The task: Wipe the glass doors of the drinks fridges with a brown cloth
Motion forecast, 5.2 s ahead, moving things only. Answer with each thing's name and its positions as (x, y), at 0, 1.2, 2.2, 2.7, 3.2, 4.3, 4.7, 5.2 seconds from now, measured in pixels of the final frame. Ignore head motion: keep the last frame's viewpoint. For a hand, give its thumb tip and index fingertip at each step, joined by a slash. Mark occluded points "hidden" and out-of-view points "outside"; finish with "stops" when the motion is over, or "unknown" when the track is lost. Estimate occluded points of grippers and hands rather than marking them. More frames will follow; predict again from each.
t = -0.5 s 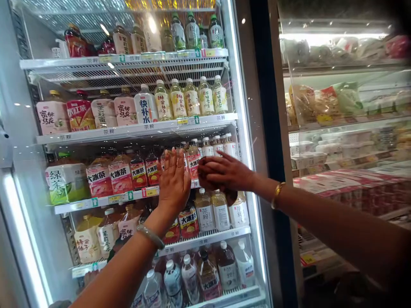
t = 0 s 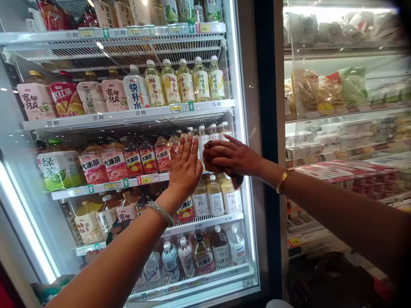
brown cloth: (216, 158) (240, 144) (239, 182) (228, 183) (230, 186) (231, 210) (238, 205) (229, 210)
left hand: (197, 159)/(197, 137) (220, 181)/(218, 159) (220, 211)/(217, 192) (224, 215)/(215, 193) (229, 215)/(216, 194) (233, 235)/(221, 214) (211, 227)/(205, 210) (196, 236)/(189, 220)
right hand: (218, 165)/(210, 162) (236, 149)/(234, 140) (239, 189)/(235, 179) (231, 194)/(226, 186) (233, 199)/(228, 189) (237, 221)/(229, 214) (238, 214)/(234, 205) (227, 220)/(222, 211)

